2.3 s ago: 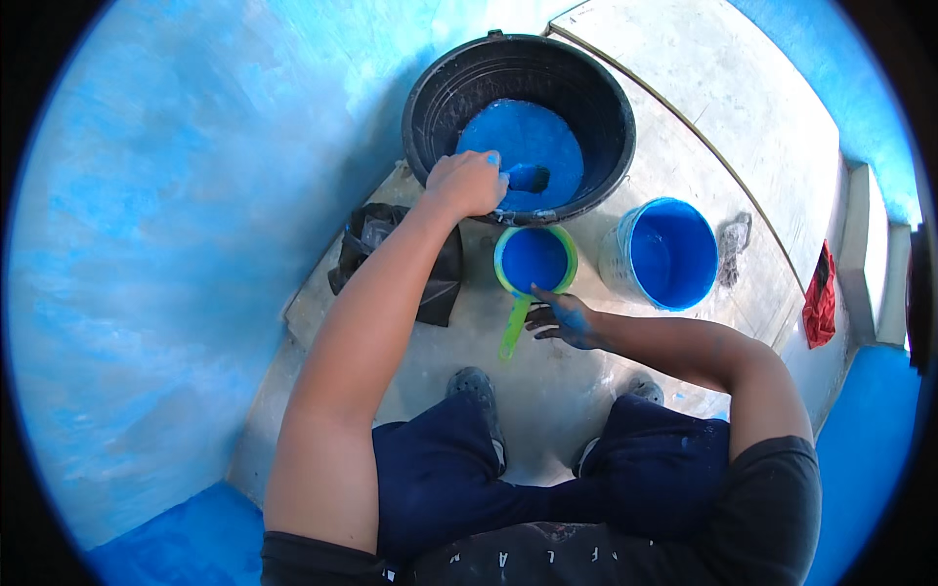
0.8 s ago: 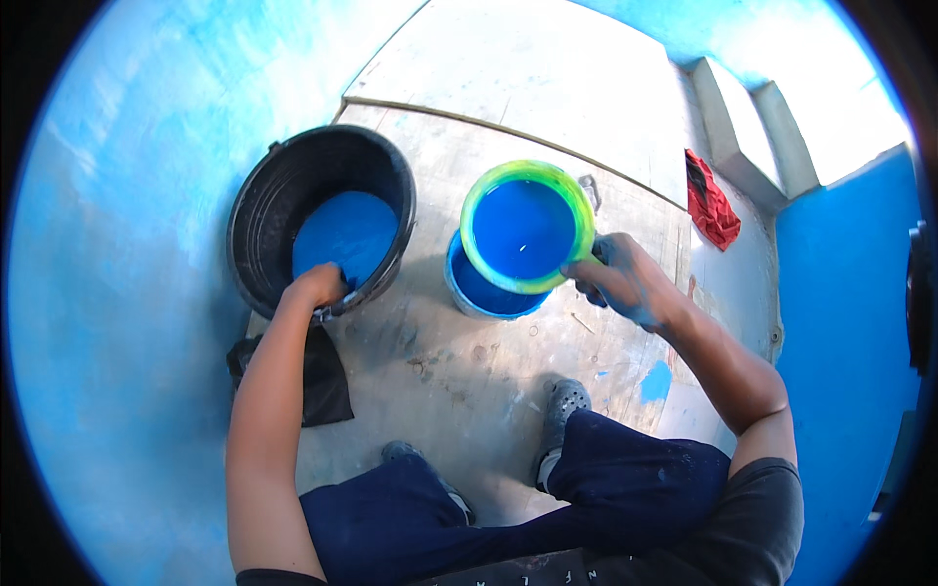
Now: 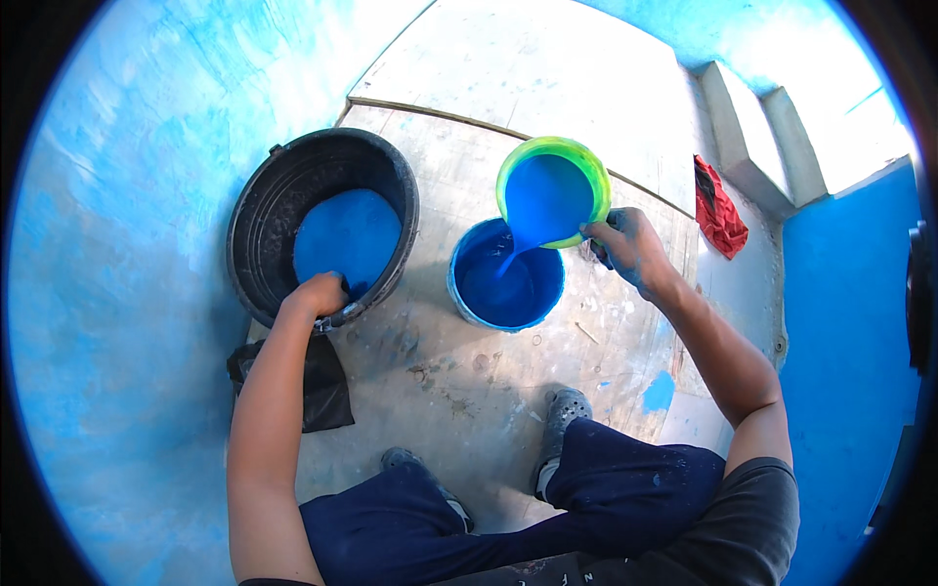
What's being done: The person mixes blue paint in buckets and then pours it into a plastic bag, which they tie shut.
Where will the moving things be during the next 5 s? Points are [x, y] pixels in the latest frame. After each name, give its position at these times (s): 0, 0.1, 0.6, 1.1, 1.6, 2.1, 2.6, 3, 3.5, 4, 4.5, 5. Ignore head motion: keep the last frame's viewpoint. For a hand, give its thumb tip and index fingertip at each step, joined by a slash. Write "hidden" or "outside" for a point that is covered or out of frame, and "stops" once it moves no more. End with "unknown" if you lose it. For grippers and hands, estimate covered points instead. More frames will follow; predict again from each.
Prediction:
green plastic dipper: [553, 193] [553, 194] [555, 195] [556, 204] [446, 340] [405, 344] [423, 324] [401, 353] stops
paintbrush: [347, 287] [352, 289] [353, 289] [360, 290] [341, 293] [307, 291] stops
black plastic bag: [305, 381] [305, 381] [305, 381] [305, 381] [305, 381] [300, 379] [307, 359] [319, 350] [335, 368] [328, 358] [326, 370] [289, 389]
clear plastic bag of blue paint: hidden hidden hidden hidden hidden hidden hidden [227, 455] [227, 455] [230, 450] [248, 440] [204, 474]
left hand: [342, 298]/[341, 286] [343, 296]/[341, 288] [344, 297]/[343, 286] [347, 296]/[345, 290] [315, 272]/[314, 261] [275, 399]/[262, 385] [262, 383]/[244, 365] [304, 381]/[286, 367] [315, 395]/[312, 403] [304, 371]/[302, 362] [290, 381]/[283, 379] [247, 400]/[243, 388]
right hand: [584, 225]/[590, 243] [585, 227]/[590, 246] [585, 226]/[591, 243] [588, 240]/[595, 257] [493, 366]/[513, 373] [429, 368]/[444, 373] [485, 385]/[495, 356] [321, 410]/[304, 407] [341, 361]/[333, 341] [318, 358]/[279, 344] [323, 352]/[315, 333] [311, 346]/[303, 337]

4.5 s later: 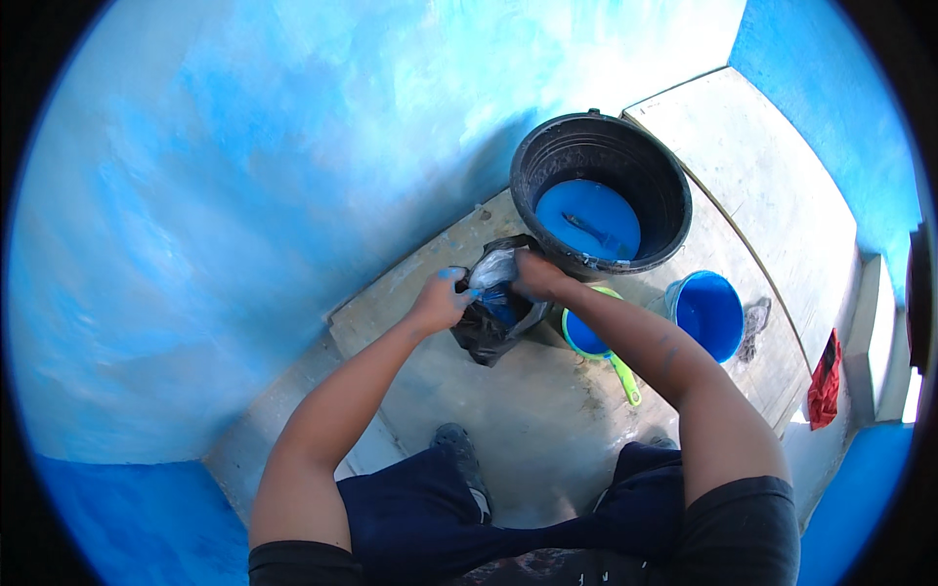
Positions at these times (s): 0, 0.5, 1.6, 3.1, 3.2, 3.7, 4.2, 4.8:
black plastic bag: [498, 305] [470, 295] [487, 275] stops
clear plastic bag of blue paint: [495, 294] [476, 283] [894, 270] [817, 375] [814, 378] [813, 387] [817, 384] [822, 388]
left hand: [472, 289]/[465, 284] [443, 273]/[445, 262] [624, 250]/[651, 190] [751, 370]/[748, 368] [752, 381]/[751, 378] [750, 383]/[749, 379] stops
right hand: [515, 287]/[515, 269] [518, 275]/[514, 264] [673, 212]/[620, 186] [731, 401]/[751, 368] [723, 398]/[751, 376] [725, 405]/[741, 371] [742, 387]/[746, 375] [742, 391]/[748, 380]

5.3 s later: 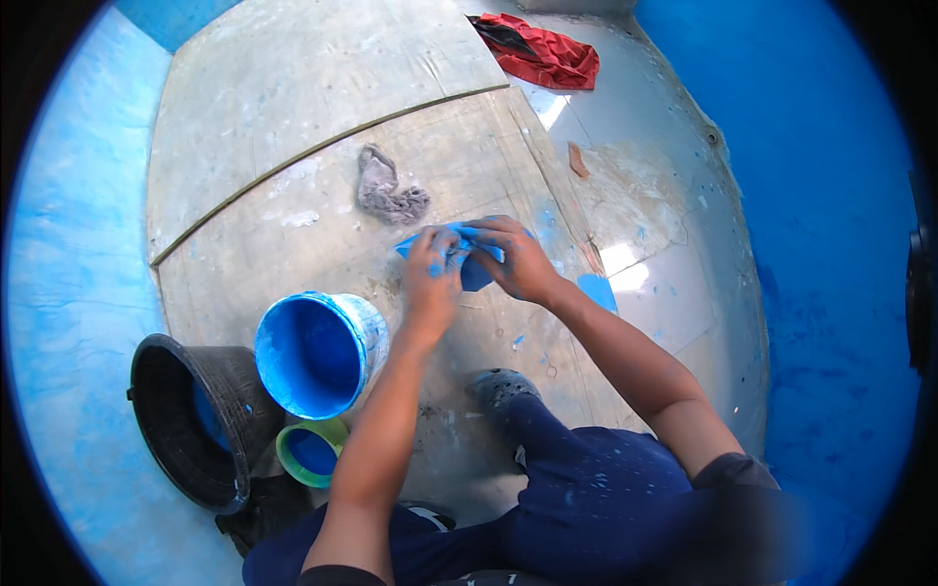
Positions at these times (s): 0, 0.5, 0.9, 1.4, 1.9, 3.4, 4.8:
clear plastic bag of blue paint: [467, 258] [616, 278] [665, 274] [628, 257] [621, 250] [464, 268] [465, 267]
left hand: [460, 251]/[453, 243] [602, 269]/[601, 261] [645, 279]/[646, 276] [604, 272]/[612, 265] [590, 263]/[595, 243] [441, 275]/[440, 270] [453, 280]/[448, 273]
right hand: [472, 254]/[464, 235] [650, 232]/[648, 230] [666, 225]/[674, 221] [669, 218]/[681, 214] [671, 215]/[672, 207] [462, 281]/[459, 275] [468, 275]/[466, 271]

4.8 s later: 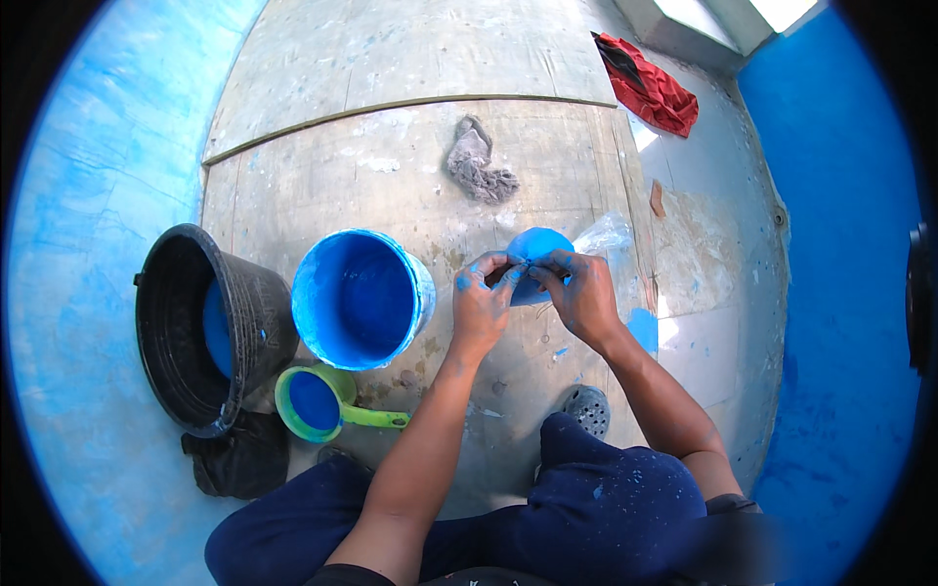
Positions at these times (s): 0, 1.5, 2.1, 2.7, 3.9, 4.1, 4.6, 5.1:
right hand: [540, 270]/[538, 266] [541, 276]/[538, 263] [537, 270]/[534, 261] [531, 264]/[530, 262] [542, 278]/[538, 268] [540, 276]/[538, 269] [531, 269]/[528, 268] [581, 230]/[576, 206]

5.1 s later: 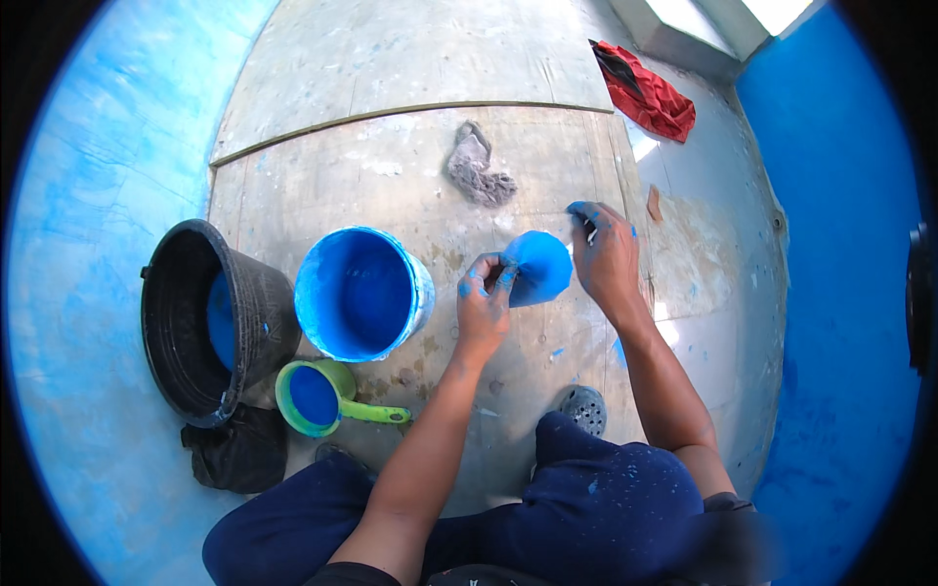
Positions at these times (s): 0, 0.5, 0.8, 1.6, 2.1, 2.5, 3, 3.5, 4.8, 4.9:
clear plastic bag of blue paint: [536, 268] [531, 270] [530, 268] [535, 268] [555, 250] [469, 136] [316, 141] [296, 182] [308, 161] [310, 170]
left hand: [516, 269]/[513, 265] [518, 262]/[515, 256] [516, 258]/[511, 255] [523, 262]/[519, 258] [554, 271]/[561, 264] [432, 228]/[413, 170] [260, 120]/[321, 109] [275, 162]/[288, 145] [290, 154]/[286, 135] [294, 157]/[291, 133]
right hand: [575, 230]/[570, 207] [530, 267]/[525, 251] [529, 266]/[528, 257] [537, 266]/[535, 258] [588, 226]/[532, 234] [524, 121]/[477, 117] [317, 126]/[319, 65] [279, 187]/[312, 103] [310, 173]/[324, 90] [309, 176]/[325, 92]

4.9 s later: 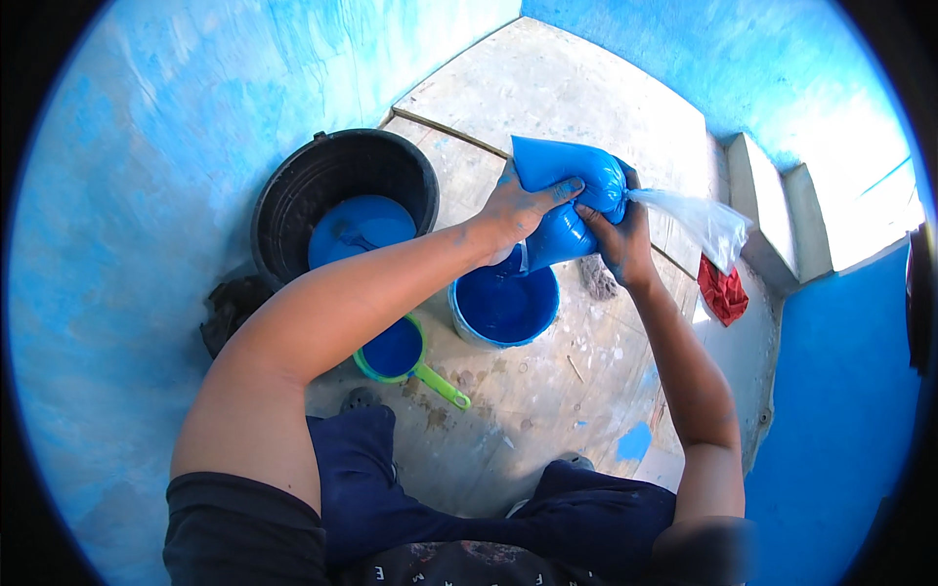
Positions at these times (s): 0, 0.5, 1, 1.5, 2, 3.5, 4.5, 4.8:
clear plastic bag of blue paint: [567, 199] [565, 199] [572, 200] [564, 208] [545, 209] [556, 218] [543, 229] [543, 235]
left hand: [582, 189]/[557, 164] [580, 195]/[552, 165] [580, 201]/[554, 169] [584, 222]/[554, 185] [540, 230]/[506, 193] [541, 246]/[507, 200] [524, 250]/[518, 239] [522, 255]/[514, 246]
right hand: [576, 205]/[603, 165] [571, 211]/[602, 167] [575, 218]/[607, 166] [574, 224]/[598, 174] [563, 224]/[580, 174] [574, 235]/[585, 186] [562, 239]/[565, 192] [564, 248]/[564, 195]

